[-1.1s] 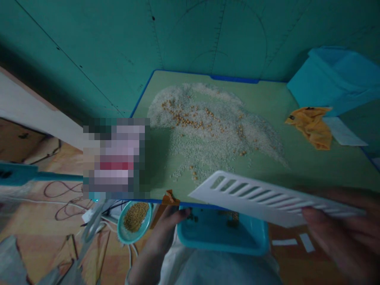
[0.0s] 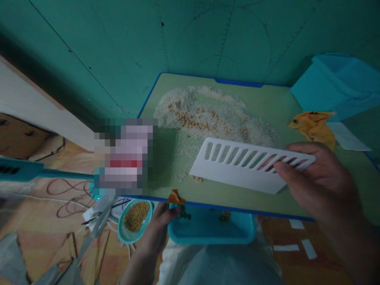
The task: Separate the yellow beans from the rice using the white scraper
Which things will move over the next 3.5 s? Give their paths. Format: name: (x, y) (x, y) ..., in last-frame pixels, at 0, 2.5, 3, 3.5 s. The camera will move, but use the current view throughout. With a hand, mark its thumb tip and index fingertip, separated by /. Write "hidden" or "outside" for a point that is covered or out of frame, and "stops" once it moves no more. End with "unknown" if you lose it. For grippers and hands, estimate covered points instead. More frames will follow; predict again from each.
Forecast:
white slotted scraper: (248, 165) (323, 169) (315, 158) (308, 148)
shallow blue rectangular tub: hidden (230, 229) (240, 233) (238, 232)
right hand: (271, 164)/(279, 154) (341, 170)/(379, 169) unknown

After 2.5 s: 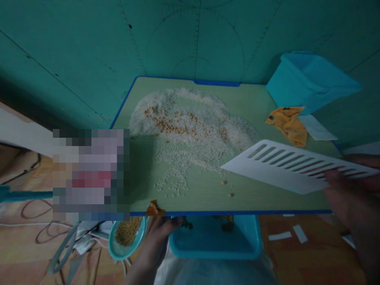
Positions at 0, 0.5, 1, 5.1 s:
white slotted scraper: (294, 166) (286, 156) (279, 146) hidden
shallow blue rectangular tub: (216, 235) (225, 238) (222, 238) (230, 238)
left hand: (180, 216)/(177, 199) (188, 216)/(187, 209) (186, 219)/(187, 212) (193, 218)/(191, 209)

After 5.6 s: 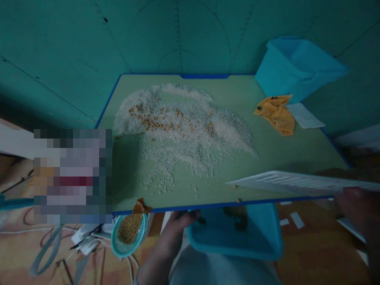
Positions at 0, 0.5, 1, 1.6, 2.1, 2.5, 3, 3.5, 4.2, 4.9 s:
white slotted scraper: hidden (317, 135) (255, 99) (183, 178) (178, 126) (200, 98) (198, 108) (194, 111) (183, 141) (188, 154)
shallow blue rectangular tub: (235, 230) (237, 230) (226, 227) (217, 232) (210, 232) (210, 232) (211, 231) (210, 231) (177, 229) (174, 229)
pile of rice and yellow beans: (178, 125) (178, 125) (178, 125) (178, 125) (157, 117) (164, 125) (168, 125) (166, 137) (159, 118) (163, 120)
left hand: (196, 212)/(196, 201) (201, 207)/(202, 198) (189, 211)/(192, 203) (179, 217)/(184, 203) (175, 219)/(180, 204) (173, 218)/(178, 204) (175, 216)/(179, 202) (172, 217)/(178, 201) (138, 220)/(140, 207) (135, 217)/(139, 209)

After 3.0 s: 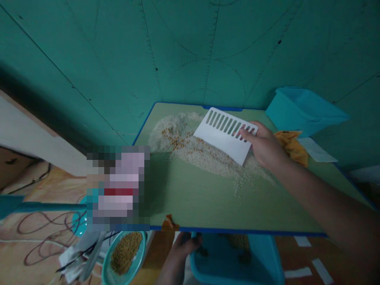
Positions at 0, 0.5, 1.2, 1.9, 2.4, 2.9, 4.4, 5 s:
white slotted scraper: (226, 135) (225, 138) (217, 163) (222, 174) (215, 225) hidden hidden (234, 159)
shallow blue rectangular tub: (236, 259) (234, 259) (198, 253) (199, 251) (181, 260) (173, 264) (205, 263) (218, 252)
pile of rice and yellow beans: (199, 146) (199, 157) (195, 141) stops
left hand: (198, 237)/(200, 223) (195, 237)/(198, 221) (162, 236)/(161, 222) (162, 231)/(164, 224) (162, 235)/(163, 224) (150, 239)/(152, 224) (166, 242)/(168, 227) (178, 241)/(179, 226)
right hand: (237, 129)/(242, 130) (241, 134)/(248, 132) (231, 158)/(235, 155) (239, 171)/(241, 167) (237, 210)/(238, 213) unknown

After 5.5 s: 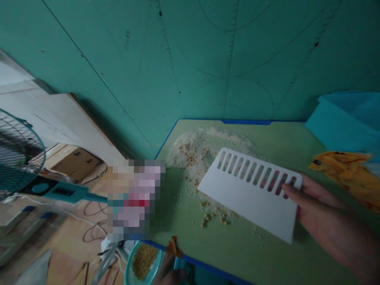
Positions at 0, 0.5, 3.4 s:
white slotted scraper: (254, 190) (249, 201) (238, 238)
shallow blue rectangular tub: (205, 277) (199, 279) outside
left hand: (183, 268)/(181, 250) (186, 277)/(185, 260) (177, 265)/(179, 252)
right hand: (277, 182)/(270, 175) (268, 188)/(263, 182) (254, 224)/(257, 215)

